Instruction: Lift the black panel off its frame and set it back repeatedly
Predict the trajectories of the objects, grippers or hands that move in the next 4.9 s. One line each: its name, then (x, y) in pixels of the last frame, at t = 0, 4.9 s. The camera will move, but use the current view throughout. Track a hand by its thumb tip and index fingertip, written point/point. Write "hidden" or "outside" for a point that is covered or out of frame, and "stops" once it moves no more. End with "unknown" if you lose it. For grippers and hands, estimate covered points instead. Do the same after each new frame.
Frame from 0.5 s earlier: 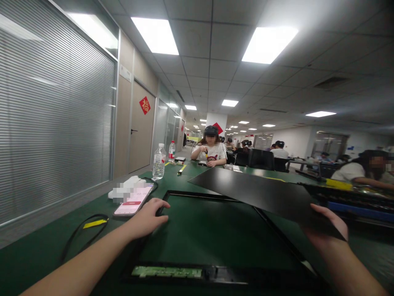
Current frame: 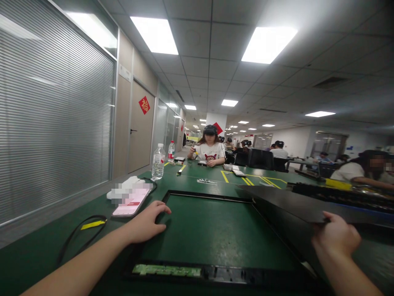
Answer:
left hand: (165, 226)/(171, 214) (160, 194)/(165, 189)

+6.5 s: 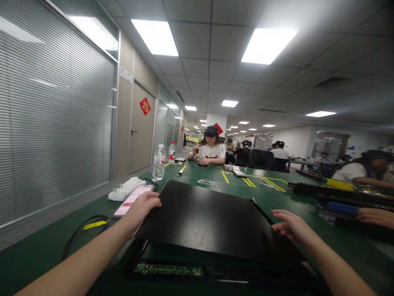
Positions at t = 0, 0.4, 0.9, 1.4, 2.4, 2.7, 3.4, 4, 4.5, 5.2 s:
flat black panel: (209, 217) (209, 219) (211, 221) (212, 224) (214, 222) (212, 223) (212, 226) stops
left hand: (162, 202)/(162, 197) (163, 204)/(162, 198) (167, 209)/(165, 203) (166, 212)/(165, 206) (167, 204)/(166, 204) (166, 209)/(164, 209) (165, 216)/(163, 218) (165, 217)/(163, 219) (165, 217)/(163, 219) (161, 250)/(177, 219)
right hand: (274, 214)/(271, 212) (274, 213)/(273, 213) (277, 212)/(275, 215) (274, 216)/(273, 219) (277, 222)/(273, 222) stops

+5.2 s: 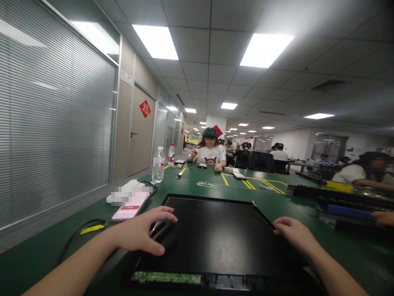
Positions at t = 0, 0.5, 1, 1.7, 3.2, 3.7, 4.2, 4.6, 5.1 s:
left hand: (160, 254)/(175, 222) (143, 274)/(177, 226) (142, 274)/(177, 228) (149, 261)/(176, 224) unknown

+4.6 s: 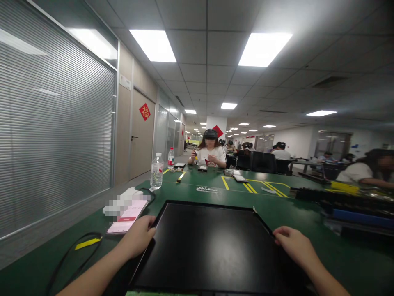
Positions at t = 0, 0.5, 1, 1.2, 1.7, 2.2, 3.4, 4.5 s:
flat black panel: (211, 241) (210, 237) (210, 234) (210, 234) (210, 232) (210, 234) (212, 233) (214, 225)
left hand: (154, 229)/(161, 229) (153, 224)/(157, 212) (155, 219)/(152, 206) (158, 216)/(156, 208) (158, 222)/(164, 213) (163, 226)/(167, 218) (163, 224)/(165, 216) (155, 211)/(160, 207)
right hand: (279, 236)/(273, 236) (278, 236)/(273, 237) (277, 238)/(271, 239) (277, 239)/(272, 239) (279, 239)/(272, 238) (280, 239)/(273, 239) (278, 238)/(273, 237) (276, 224)/(269, 223)

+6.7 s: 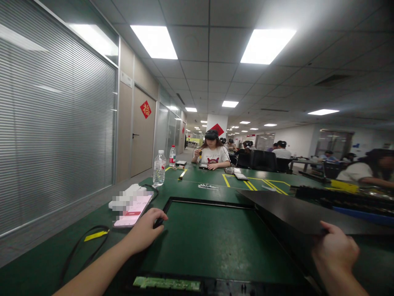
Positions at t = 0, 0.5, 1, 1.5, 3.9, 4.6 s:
flat black panel: hidden (296, 214) (290, 216) (286, 215) (213, 218) (212, 224)
left hand: (163, 225)/(168, 221) (160, 228)/(167, 222) (154, 230)/(166, 222) (153, 231)/(167, 222) (162, 207)/(166, 202) (167, 213)/(169, 209)

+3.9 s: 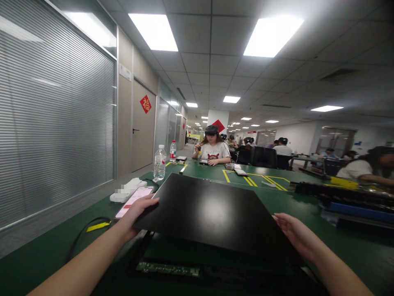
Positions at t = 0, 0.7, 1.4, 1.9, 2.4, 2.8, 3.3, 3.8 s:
flat black panel: (212, 210) (211, 216) (212, 215) (213, 218) (212, 219) (213, 218) (213, 216) (212, 214)
left hand: (162, 199)/(166, 195) (167, 205)/(169, 201) (167, 205)/(169, 201) (171, 209)/(173, 206) (171, 210)/(174, 206) (171, 210)/(175, 206) (171, 207)/(174, 200) (170, 205)/(174, 196)

